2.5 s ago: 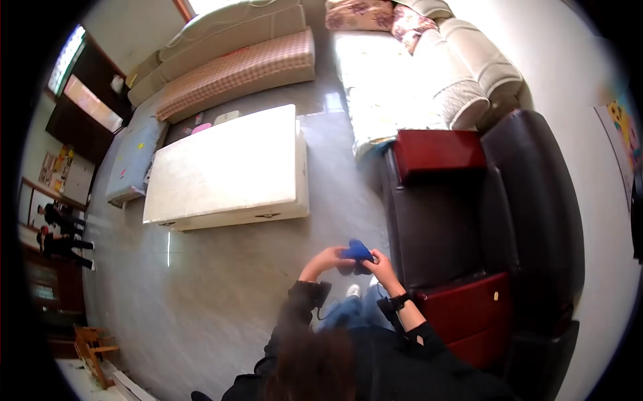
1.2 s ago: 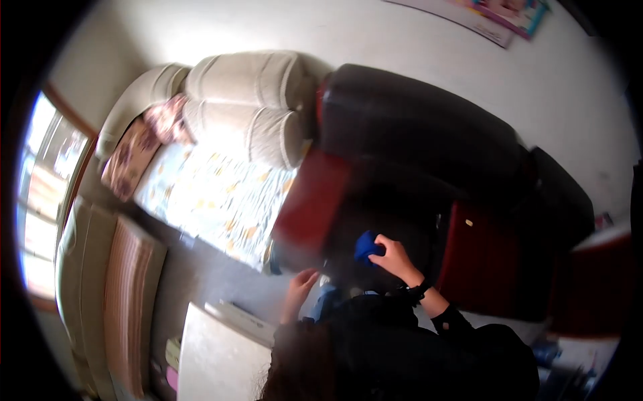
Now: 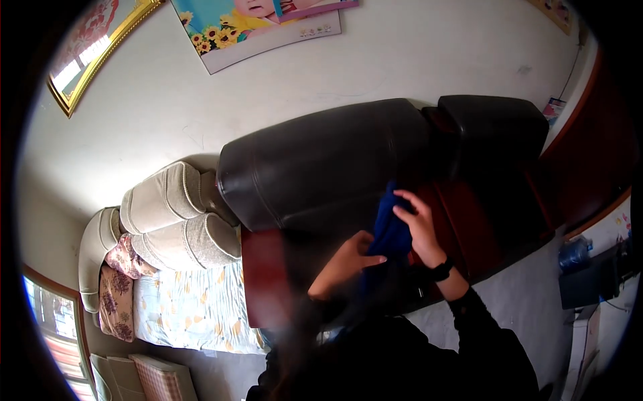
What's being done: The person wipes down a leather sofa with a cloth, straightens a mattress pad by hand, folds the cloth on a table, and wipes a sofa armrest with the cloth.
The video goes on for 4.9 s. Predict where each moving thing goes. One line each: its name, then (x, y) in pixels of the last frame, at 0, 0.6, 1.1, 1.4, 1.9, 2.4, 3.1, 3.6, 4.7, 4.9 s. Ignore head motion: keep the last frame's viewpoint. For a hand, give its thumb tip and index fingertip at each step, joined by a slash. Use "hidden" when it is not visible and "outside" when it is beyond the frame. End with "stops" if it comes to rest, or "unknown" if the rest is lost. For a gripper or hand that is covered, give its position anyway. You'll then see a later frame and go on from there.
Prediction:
blue cloth: (389, 229) (405, 76) (331, 120) (253, 155) (228, 153) (339, 115) (401, 117) (403, 119) (274, 145) (257, 155)
left hand: (381, 258)/(372, 246) (395, 96)/(388, 93) (311, 150)/(313, 156) (243, 180)/(248, 185) (240, 183)/(230, 172) (345, 146)/(340, 131) (404, 161)/(401, 141) (404, 162)/(404, 142) (274, 187)/(272, 170) (259, 197)/(257, 181)
right hand: (395, 208)/(393, 194) (413, 41)/(418, 33) (321, 128)/(331, 116) (242, 154)/(246, 141) (229, 161)/(226, 155) (345, 121)/(343, 113) (404, 122)/(404, 114) (403, 122)/(404, 113) (266, 148)/(267, 140) (252, 159)/(250, 149)

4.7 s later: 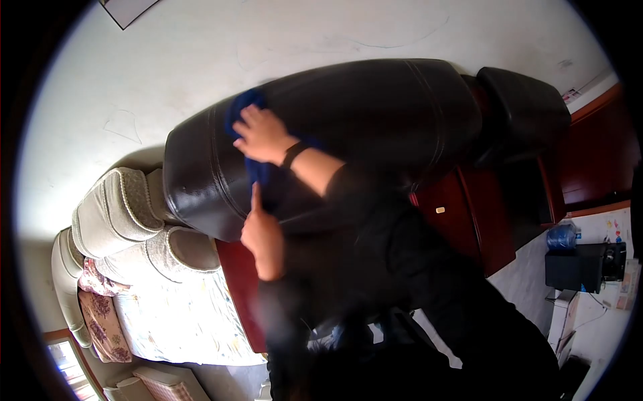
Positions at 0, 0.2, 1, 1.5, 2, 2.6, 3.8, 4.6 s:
blue cloth: (252, 135) (223, 157) (419, 124) (270, 161) (300, 203) (278, 160) (236, 110) (458, 96)
left hand: (262, 215)/(255, 184) (239, 234)/(231, 205) (396, 193)/(403, 162) (241, 221)/(236, 207) (305, 243)/(303, 237) (272, 197)/(243, 175) (230, 257)/(211, 242) (311, 305)/(306, 296)
right hand: (237, 141)/(237, 124) (215, 164)/(209, 146) (417, 113)/(420, 100) (291, 163)/(280, 124) (319, 200)/(310, 188) (277, 173)/(297, 122) (242, 103)/(234, 97) (468, 96)/(465, 79)

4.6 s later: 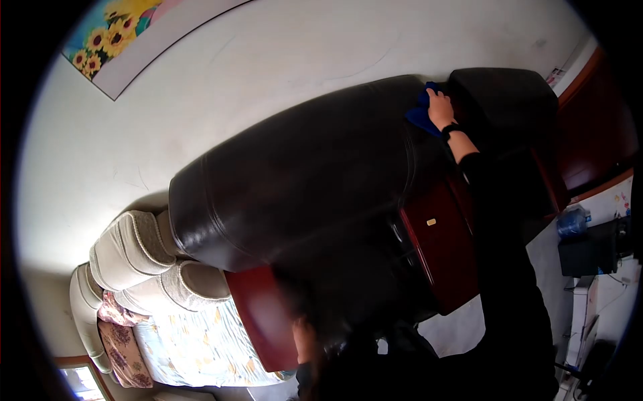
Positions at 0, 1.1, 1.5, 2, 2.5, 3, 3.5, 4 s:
blue cloth: (425, 108) (421, 114) (220, 208) (384, 181) (463, 342) outside (515, 383) (561, 339)
left hand: (310, 324)/(305, 316) (332, 341)/(327, 337) (331, 344)/(330, 338) (317, 366)/(316, 361) (325, 358)/(328, 354) (411, 360)/(413, 356) (510, 355)/(510, 352) (561, 295)/(559, 294)
right hand: (434, 106)/(429, 89) (423, 118)/(418, 102) (229, 234)/(220, 230) (395, 185)/(380, 172) (468, 341)/(470, 331) outside (514, 387)/(524, 379) (561, 341)/(568, 337)

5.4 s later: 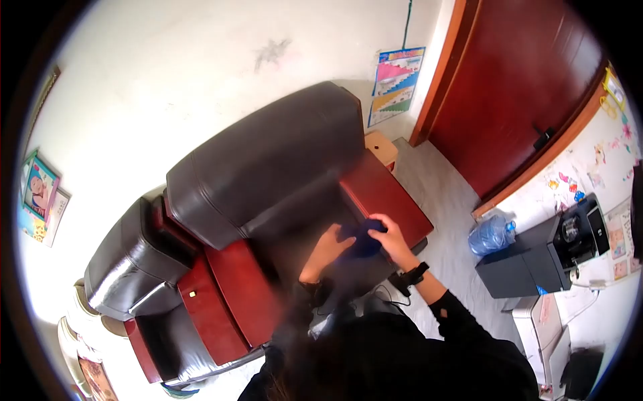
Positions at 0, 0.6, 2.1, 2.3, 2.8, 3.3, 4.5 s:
blue cloth: (362, 238) (305, 76) (181, 169) (167, 180) (179, 168) (283, 103) (219, 143)
left hand: (350, 237)/(342, 231) (302, 96)/(282, 85) (191, 190)/(183, 183) (182, 197)/(173, 192) (197, 180)/(193, 179) (303, 113)/(298, 108) (224, 181)/(220, 168)
right hand: (370, 232)/(370, 218) (311, 75)/(313, 53) (182, 171)/(181, 158) (170, 184)/(165, 174) (179, 169)/(181, 163) (295, 99)/(290, 97) (219, 157)/(217, 148)

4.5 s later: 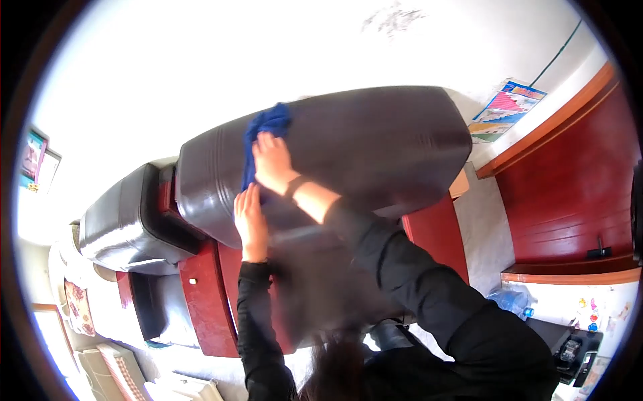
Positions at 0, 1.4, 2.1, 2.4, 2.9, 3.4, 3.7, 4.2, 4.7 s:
blue cloth: (261, 140) (369, 245) (319, 372) (334, 399) outside outside outside outside outside
left hand: (257, 208)/(255, 186) (372, 280)/(370, 277) outside outside outside outside outside outside outside
right hand: (258, 161)/(257, 145) (370, 248)/(369, 240) outside outside outside outside outside outside outside

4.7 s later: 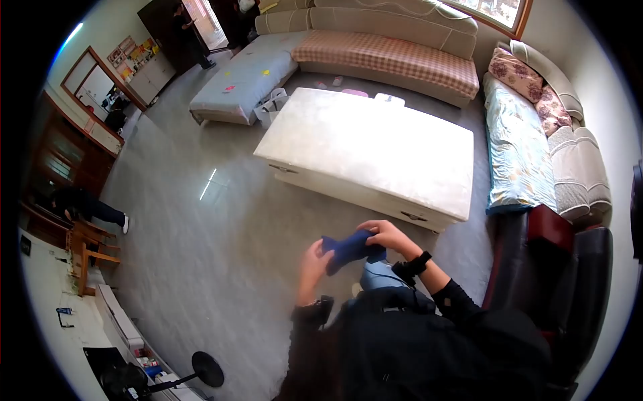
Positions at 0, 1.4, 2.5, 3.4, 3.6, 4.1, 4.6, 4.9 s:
blue cloth: (352, 249) (335, 140) stops
left hand: (331, 251)/(323, 240) (191, 159)/(191, 162) (190, 105)/(192, 104) (203, 107)/(206, 111) (203, 103)/(205, 106) (199, 103)/(199, 107) (196, 104)/(196, 109) (193, 102)/(193, 107)
right hand: (370, 243)/(360, 230) (260, 140)/(263, 143) (227, 111)/(228, 114) (231, 106)/(232, 108) (231, 106)/(234, 108) (229, 113)/(229, 114) (230, 119)/(233, 122) (234, 87)/(238, 86)

